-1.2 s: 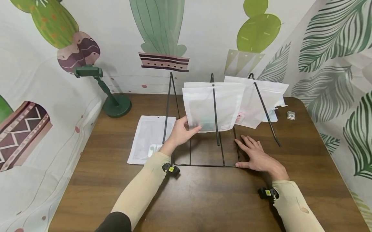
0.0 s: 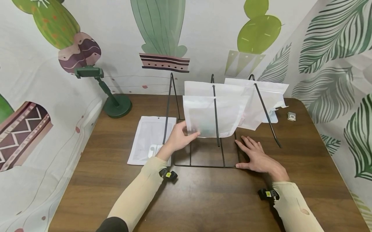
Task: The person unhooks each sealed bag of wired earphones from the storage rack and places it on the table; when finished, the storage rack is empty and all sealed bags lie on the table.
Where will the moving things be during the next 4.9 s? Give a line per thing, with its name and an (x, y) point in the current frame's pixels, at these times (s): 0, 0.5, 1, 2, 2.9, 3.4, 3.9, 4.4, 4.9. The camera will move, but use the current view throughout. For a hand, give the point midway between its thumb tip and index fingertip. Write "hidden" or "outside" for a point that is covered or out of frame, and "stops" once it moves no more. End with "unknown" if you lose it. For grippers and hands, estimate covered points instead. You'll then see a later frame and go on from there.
white sealed bag with mint green earphones: (213, 117) (214, 119) (214, 122) (215, 127) (216, 134) (217, 139) (217, 141) (217, 143) (217, 146)
left hand: (200, 130) (200, 132) (199, 133) (199, 140) (198, 146) (198, 150) (197, 153) stops

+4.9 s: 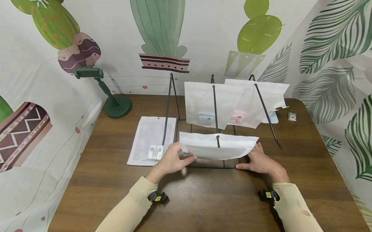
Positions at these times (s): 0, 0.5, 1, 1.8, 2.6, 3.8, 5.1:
white sealed bag with mint green earphones: (217, 146) (218, 150) (217, 151) (218, 156) (210, 161) (186, 162) (152, 156)
left hand: (197, 156) (197, 159) (197, 160) (197, 164) (194, 166) (174, 169) (145, 168)

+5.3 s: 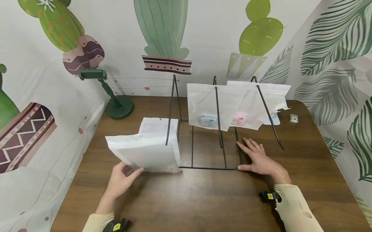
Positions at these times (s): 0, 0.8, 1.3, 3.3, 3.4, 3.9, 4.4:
white sealed bag with mint green earphones: (146, 153) (125, 140) (116, 136) (105, 137) (105, 138) (108, 141) (110, 144)
left hand: (141, 166) (124, 158) (115, 154) (86, 151) (85, 151) (86, 152) (89, 152)

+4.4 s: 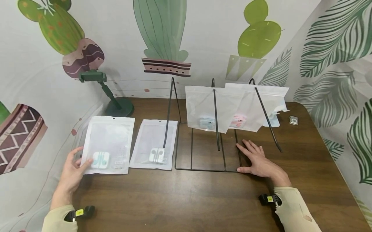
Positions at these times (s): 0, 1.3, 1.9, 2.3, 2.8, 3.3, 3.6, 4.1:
left hand: (88, 153) (91, 153) (91, 157) (91, 158) (102, 152) (123, 146) (137, 146) (158, 149)

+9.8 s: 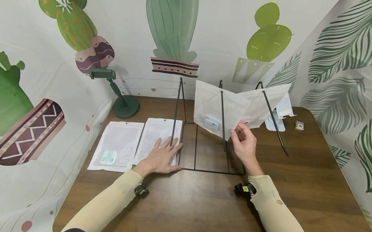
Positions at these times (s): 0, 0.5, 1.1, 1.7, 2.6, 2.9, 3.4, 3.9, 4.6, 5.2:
white sealed bag with blue earphones: (220, 111) (221, 113) (222, 117) (223, 122) (222, 127) (223, 130) (224, 135) (224, 139) (224, 144) (225, 145)
right hand: (234, 129) (237, 128) (239, 131) (239, 136) (239, 142) (240, 145) (242, 148) (243, 151) (244, 154) (244, 155)

